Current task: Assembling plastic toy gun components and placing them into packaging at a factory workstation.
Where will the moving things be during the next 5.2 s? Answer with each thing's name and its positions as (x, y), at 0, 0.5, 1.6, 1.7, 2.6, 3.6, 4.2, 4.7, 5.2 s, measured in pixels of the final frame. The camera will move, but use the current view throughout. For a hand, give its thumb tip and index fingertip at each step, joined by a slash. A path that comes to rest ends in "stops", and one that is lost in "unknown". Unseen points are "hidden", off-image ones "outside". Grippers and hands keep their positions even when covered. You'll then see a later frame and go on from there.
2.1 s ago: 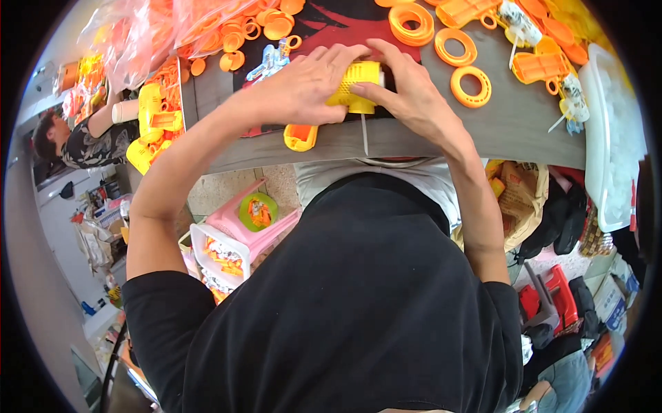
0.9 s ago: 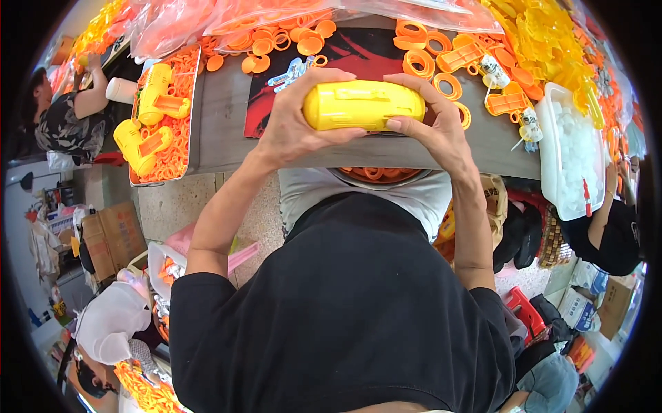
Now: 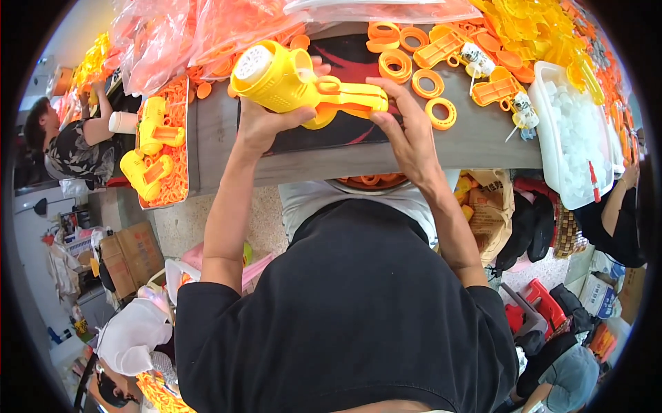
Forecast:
yellow toy gun body: (296, 85) (302, 87) (310, 94) (309, 89) (355, 81) (355, 82) (363, 121) (288, 143) (304, 92)
large orange nozzle ring: (441, 114) (441, 114) (441, 114) (440, 113) (382, 68) (379, 71) (381, 115) (267, 91) (275, 45)
left hand: (318, 110)/(305, 57) (324, 121)/(323, 63) (313, 120)/(310, 70) (312, 112)/(300, 65) (368, 110)/(364, 47) (365, 103)/(361, 35) (361, 141)/(389, 87) (257, 132)/(290, 106) (270, 69)/(308, 57)
right hand: (379, 109)/(375, 80) (382, 112)/(379, 83) (433, 122)/(446, 102) (433, 129)/(442, 115) (390, 81)/(374, 46) (383, 61)/(358, 41) (362, 63)/(349, 80) (463, 31)/(466, 28) (472, 16)/(467, 14)

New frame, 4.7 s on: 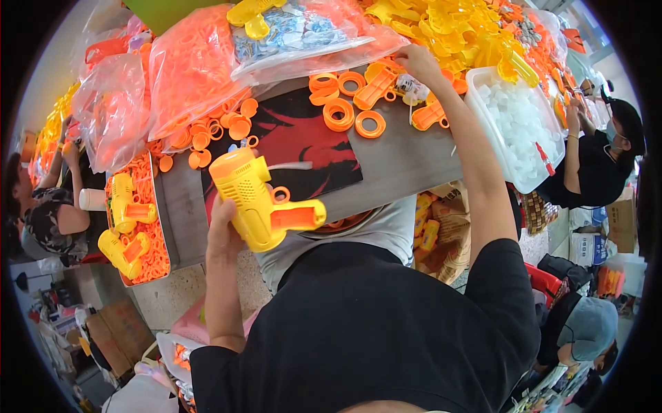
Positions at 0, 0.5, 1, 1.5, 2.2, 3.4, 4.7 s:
yellow toy gun body: (257, 204) (263, 155) (272, 136) (255, 140) (290, 155) (311, 158) (215, 209)
large orange nozzle ring: (232, 161) (235, 115) (246, 101) (239, 115) hidden hidden hidden
orange oblong cover piece: hidden hidden (308, 148) (286, 165) (291, 170) (295, 163) hidden
left hand: (228, 200)/(252, 169) (230, 139)/(261, 120) (259, 118)/(250, 103) (289, 147)/(248, 115) (273, 179)/(264, 131) (332, 176)/(310, 133) (234, 207)/(196, 188)
right hand: (396, 59)/(398, 56) (402, 46)/(397, 44) (311, 146)/(306, 121) (284, 166)/(286, 139) (303, 188)/(302, 135) (325, 130)/(314, 121) (268, 97)/(260, 91)

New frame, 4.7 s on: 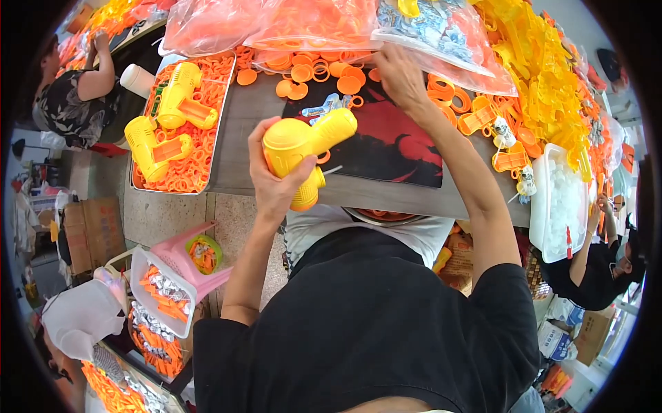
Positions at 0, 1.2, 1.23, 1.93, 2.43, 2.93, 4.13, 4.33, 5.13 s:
yellow toy gun body: (297, 150) (408, 165) (410, 166) (389, 139) (381, 147) (401, 168) (309, 167) (294, 150) (381, 137)
large orange nozzle ring: hidden hidden hidden hidden hidden hidden (277, 130) (257, 116) (388, 95)
orange oblong cover piece: hidden (376, 160) (379, 161) (350, 138) (337, 145) (367, 159) hidden hidden hidden
orange domed cap: hidden (409, 155) (411, 157) (378, 125) (367, 136) (397, 155) (328, 200) (321, 180) hidden
small orange collar ring: hidden hidden hidden hidden hidden hidden hidden (318, 71) (422, 130)
left hand: (321, 156)/(285, 118) (412, 181)/(414, 127) (413, 182)/(418, 131) (391, 162)/(376, 103) (378, 173)/(366, 111) (401, 190)/(410, 134) (305, 146)/(286, 127) (287, 130)/(268, 115) (396, 133)/(382, 100)
right hand: (378, 69)/(374, 60) (451, 112)/(422, 128) (454, 113)/(423, 127) (441, 145)/(430, 115) (430, 165)/(417, 131) (434, 123)/(401, 139) (316, 80)/(315, 72) (325, 81)/(326, 73) (431, 129)/(431, 128)

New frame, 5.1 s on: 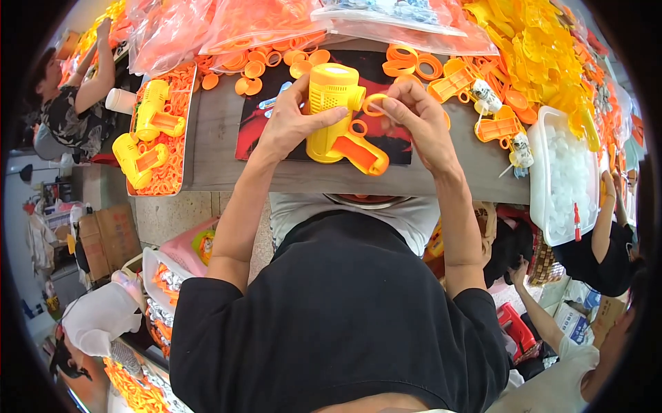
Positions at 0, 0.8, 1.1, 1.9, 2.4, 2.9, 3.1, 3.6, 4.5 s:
yellow toy gun body: (333, 119) (345, 117) (345, 117) (343, 123) (347, 113) (347, 110) (347, 110) (353, 106) (335, 116)
large orange nozzle ring: (334, 73) (337, 83) (335, 88) (383, 111) (380, 106) (381, 104) (381, 104) (386, 100) hidden
small orange collar ring: (375, 104) (358, 109) (362, 117) (369, 136) (368, 127) (370, 125) (370, 126) (373, 122) (355, 128)
clear bag of blue printed pieces: (385, 14) (385, 14) (385, 14) (385, 14) (385, 14) outside outside outside (391, 2)
left hand: (344, 112)/(333, 80) (363, 115)/(332, 66) (362, 113)/(325, 73) (335, 141)/(328, 105) (328, 123)/(325, 98) (329, 122)/(324, 97) (330, 123)/(324, 98) (324, 116)/(320, 93) (321, 121)/(319, 96)
right hand: (385, 102)/(386, 101) (363, 105)/(366, 99) (364, 110)/(355, 92) (373, 117)/(385, 94) (459, 61)/(462, 60) (423, 11)/outside (422, 22)/(423, 12) (413, 36)/(411, 29) (354, 69)/(358, 66)

